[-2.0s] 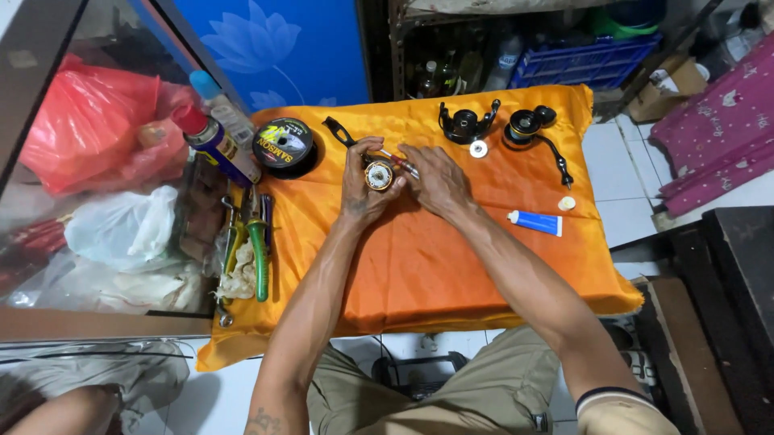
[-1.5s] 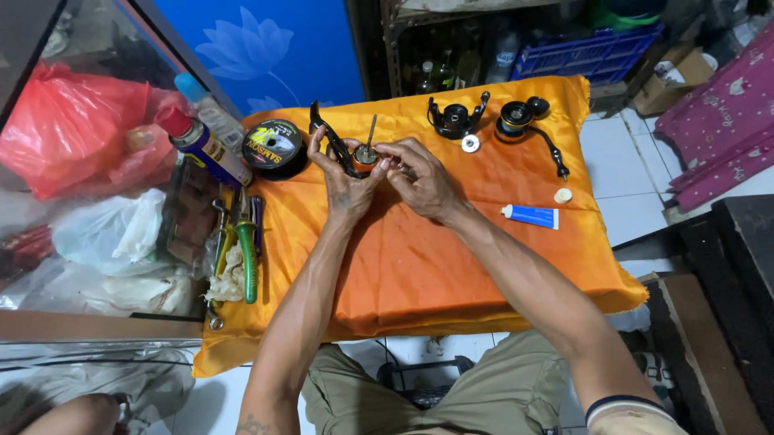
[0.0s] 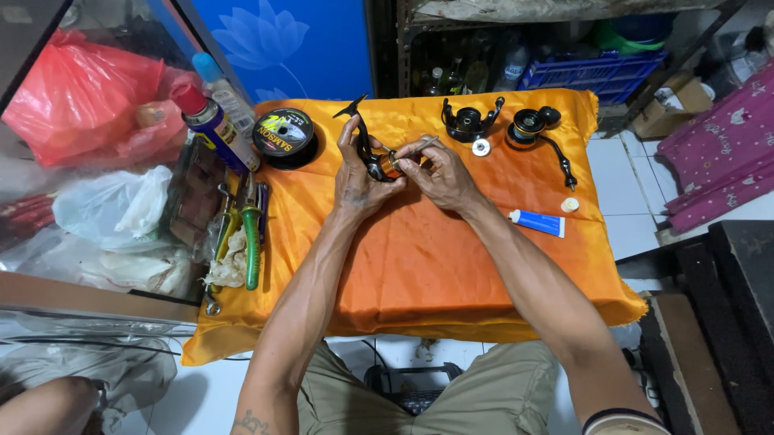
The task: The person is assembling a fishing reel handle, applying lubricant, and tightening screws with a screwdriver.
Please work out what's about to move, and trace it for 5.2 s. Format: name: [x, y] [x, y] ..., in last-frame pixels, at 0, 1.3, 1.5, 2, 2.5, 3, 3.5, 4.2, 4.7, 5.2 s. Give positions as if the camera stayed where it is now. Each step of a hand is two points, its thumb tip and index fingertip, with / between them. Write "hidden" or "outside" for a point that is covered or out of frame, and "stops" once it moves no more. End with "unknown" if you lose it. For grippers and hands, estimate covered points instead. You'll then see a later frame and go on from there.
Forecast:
left hand: [407, 176]/[355, 117] [403, 175]/[351, 115] [407, 177]/[354, 114] [406, 178]/[353, 115] [405, 176]/[351, 112] [403, 172]/[335, 112] [350, 131]/[356, 127] [359, 144]/[367, 127] [361, 140]/[368, 127] [367, 137]/[375, 127]
right hand: [399, 161]/[396, 152] [402, 154]/[406, 161] [402, 159]/[402, 154] [401, 158]/[404, 155] [399, 161]/[400, 147] [405, 153]/[411, 144] [392, 170]/[391, 157] [397, 173]/[396, 179] [392, 176]/[396, 183] [390, 180]/[394, 195]

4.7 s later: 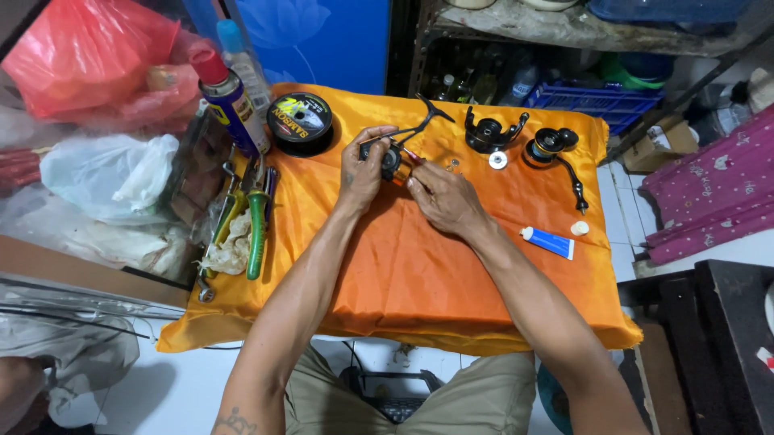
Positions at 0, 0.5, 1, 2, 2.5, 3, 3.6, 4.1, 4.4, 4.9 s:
left hand: [386, 139]/[395, 127] [394, 137]/[403, 128] [388, 135]/[397, 126] [386, 133]/[394, 126] [392, 133]/[401, 127] [389, 135]/[398, 133] [393, 137]/[401, 135] [377, 130]/[391, 128] [383, 129]/[403, 128] [373, 127]/[386, 134]
right hand: [412, 180]/[415, 188] [408, 184]/[410, 200] [409, 183]/[416, 181] [410, 180]/[410, 170] [417, 176]/[413, 194] [412, 182]/[411, 191] [417, 181]/[411, 188] [419, 175]/[415, 172] [417, 174]/[415, 184] [417, 176]/[419, 171]

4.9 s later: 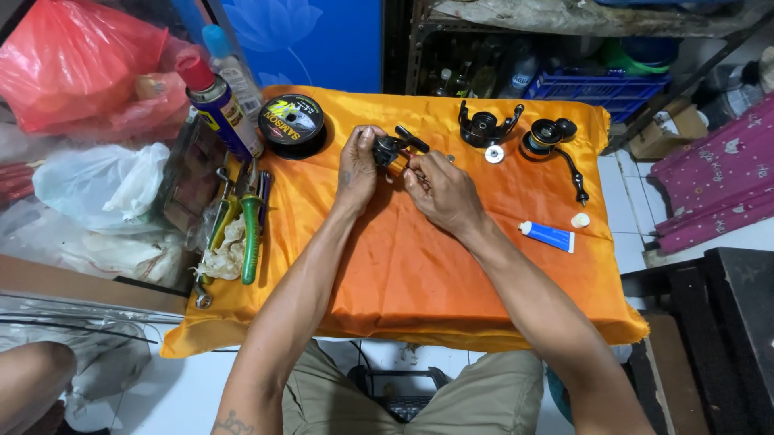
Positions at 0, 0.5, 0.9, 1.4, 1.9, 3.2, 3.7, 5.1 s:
black and orange fishing reel body: [391, 152] [393, 156] [390, 152] [391, 153] [389, 153] [389, 152] [391, 151] [343, 129]
screwdriver with red and clear handle: [409, 155] [409, 155] [409, 155] [409, 155] [409, 155] [409, 155] hidden [409, 198]
left hand: [364, 126]/[378, 132] [373, 133]/[384, 134] [366, 130]/[382, 130] [373, 136]/[385, 131] [368, 133]/[382, 130] [362, 128]/[380, 132] [368, 131]/[392, 134] [315, 113]/[344, 123]
right hand: [410, 174]/[411, 168] [411, 177]/[407, 184] [411, 174]/[408, 179] [408, 177]/[409, 185] [406, 173]/[408, 169] [408, 172]/[408, 179] [417, 165]/[416, 170] [417, 210]/[413, 196]

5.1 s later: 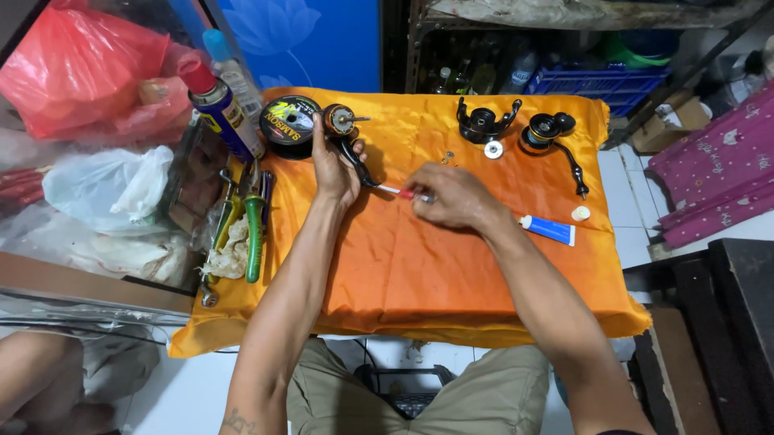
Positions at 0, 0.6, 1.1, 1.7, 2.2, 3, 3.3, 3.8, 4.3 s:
black and orange fishing reel body: [341, 128] [366, 135] [385, 135] [392, 137] stops
screwdriver with red and clear handle: [408, 195] [470, 160] stops
left hand: [313, 114]/[342, 122] [358, 116]/[362, 127] [387, 133]/[378, 135] [405, 145]/[387, 128] [417, 158]/[384, 114] [414, 155]/[386, 117] [404, 151]/[383, 118] [396, 145]/[391, 125] [376, 125]/[397, 136]
right hand: [416, 207]/[411, 193] [442, 137]/[435, 132] [416, 159]/[418, 152] [423, 158]/[422, 174] [423, 157]/[418, 173] [420, 159]/[419, 177] [418, 158]/[419, 158] [422, 155]/[414, 171] [403, 164]/[414, 133]

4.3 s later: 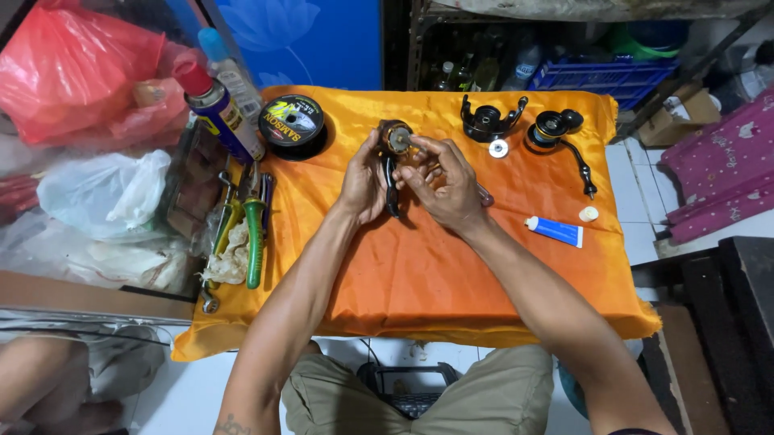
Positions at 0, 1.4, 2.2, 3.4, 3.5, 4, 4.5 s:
black and orange fishing reel body: [394, 143] [410, 151] [403, 146] [395, 143] [394, 144] [386, 160] [384, 162]
left hand: [376, 127]/[398, 137] [395, 141]/[413, 153] [392, 142]/[401, 139] [392, 143]/[394, 130] [391, 144]/[394, 132] [393, 167]/[387, 142] [400, 165]/[397, 150]
right hand: [404, 168]/[416, 136] [430, 156]/[427, 144] [431, 153]/[430, 142] [424, 159]/[429, 157] [424, 160]/[429, 156] [421, 169]/[418, 166] [417, 170]/[417, 168]

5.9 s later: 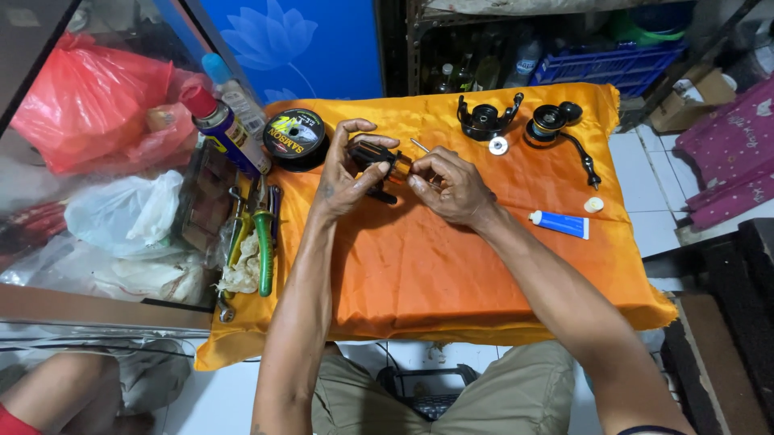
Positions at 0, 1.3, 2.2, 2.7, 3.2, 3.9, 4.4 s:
left hand: [388, 166]/[370, 127] [376, 163]/[367, 145] [384, 155]/[366, 146] [384, 154]/[363, 156] [383, 156]/[362, 155] [381, 154]/[362, 153] [366, 156]/[360, 153]
right hand: [411, 176]/[411, 173] [410, 173]/[407, 177] [407, 177]/[407, 173] [403, 182]/[404, 180] [406, 177]/[407, 194] [407, 179]/[404, 186] [400, 179]/[404, 196]

